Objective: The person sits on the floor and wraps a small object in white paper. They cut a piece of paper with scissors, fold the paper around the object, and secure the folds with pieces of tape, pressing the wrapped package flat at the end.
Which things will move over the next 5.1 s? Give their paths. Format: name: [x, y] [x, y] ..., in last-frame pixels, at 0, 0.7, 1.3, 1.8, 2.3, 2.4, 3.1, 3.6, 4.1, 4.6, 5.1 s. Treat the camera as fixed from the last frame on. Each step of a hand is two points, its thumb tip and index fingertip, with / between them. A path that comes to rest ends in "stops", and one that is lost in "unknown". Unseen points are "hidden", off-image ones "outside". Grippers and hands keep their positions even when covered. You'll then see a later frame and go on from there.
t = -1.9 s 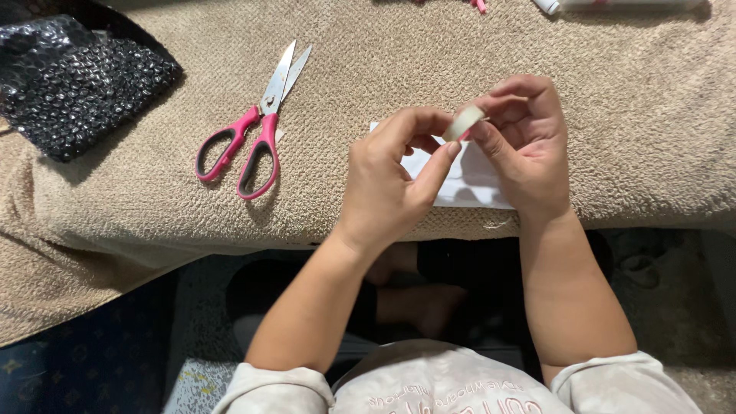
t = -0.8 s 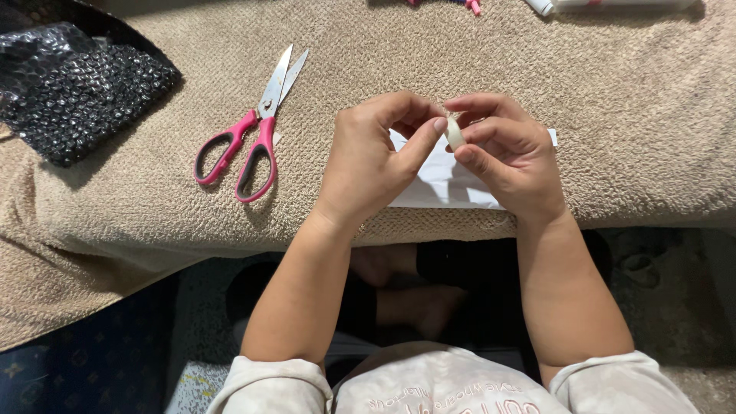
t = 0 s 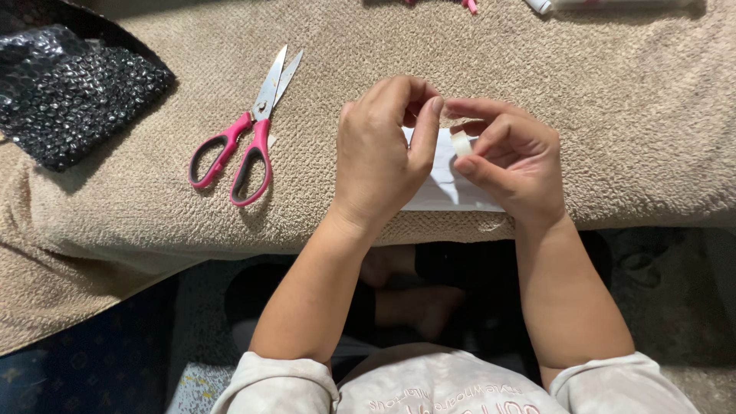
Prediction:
pink-handled scissors: [254, 127] [254, 127] [246, 129] [378, 228] [398, 222] [399, 221] [393, 223] [270, 157] [255, 135] stops
small tape roll with red core: [462, 147] [479, 145] [485, 150] [498, 153] [497, 157] [496, 158] [498, 161] [479, 155] [486, 138] [518, 149] [602, 113]
left hand: [438, 102]/[431, 105] [322, 122]/[306, 109] [244, 161]/[230, 134] [359, 283]/[374, 242] [381, 271]/[395, 235] [381, 269]/[398, 232] [380, 282]/[391, 233] [272, 199]/[246, 171] [387, 183]/[398, 153] [469, 184]/[469, 145] [468, 182]/[467, 145]
right hand: [460, 162]/[475, 161] [481, 153]/[493, 157] [492, 149]/[503, 160] [509, 145]/[521, 161] [506, 146]/[519, 163] [504, 148]/[519, 165] [502, 154]/[517, 168] [487, 154]/[494, 157] [497, 138]/[501, 146] [529, 144]/[533, 155] [585, 125]/[626, 109]

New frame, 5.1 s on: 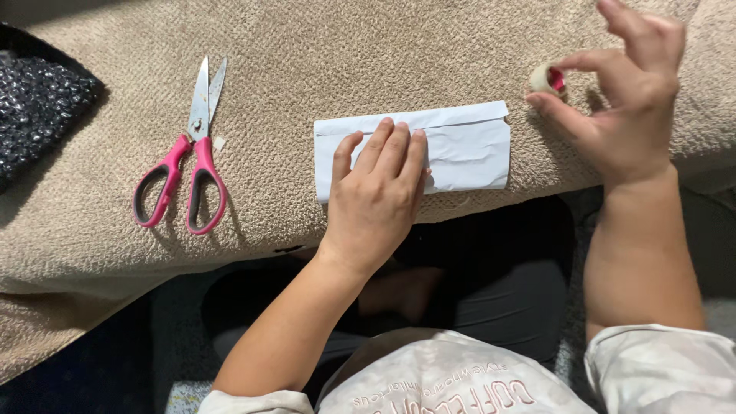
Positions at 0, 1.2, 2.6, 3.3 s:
left hand: [424, 169]/[417, 131] [444, 143]/[442, 126] [463, 119]/[449, 115] [473, 114]/[444, 101]
right hand: [534, 95]/[570, 75] [484, 146]/[497, 120] [479, 140]/[485, 118] [479, 138]/[487, 118]

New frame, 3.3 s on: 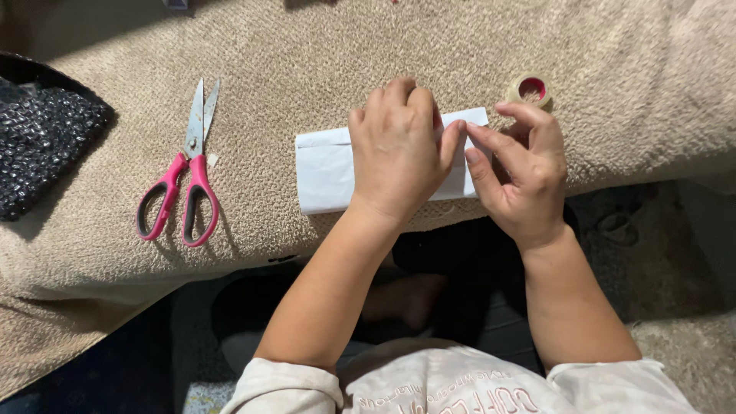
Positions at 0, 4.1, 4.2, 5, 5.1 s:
left hand: [459, 125]/[430, 114] [281, 56]/[282, 64] [281, 55]/[280, 64] [415, 201]/[374, 133] [435, 204]/[386, 127]

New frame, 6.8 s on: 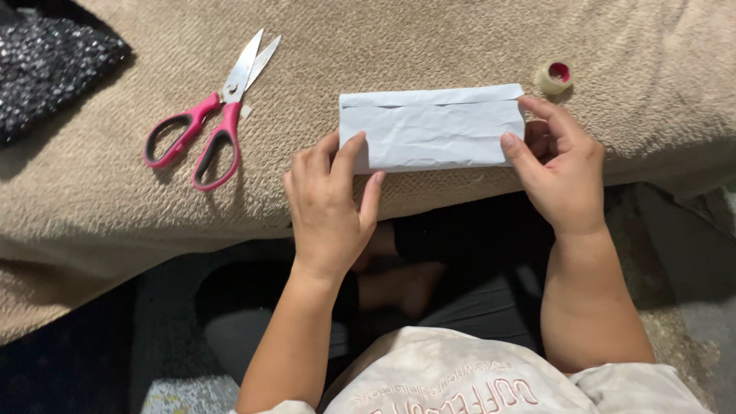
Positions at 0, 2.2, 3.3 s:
folded white paper package: [432, 129] [375, 68] [384, 72]
left hand: [379, 177]/[358, 136] [354, 165]/[362, 136] [343, 142]/[359, 123]

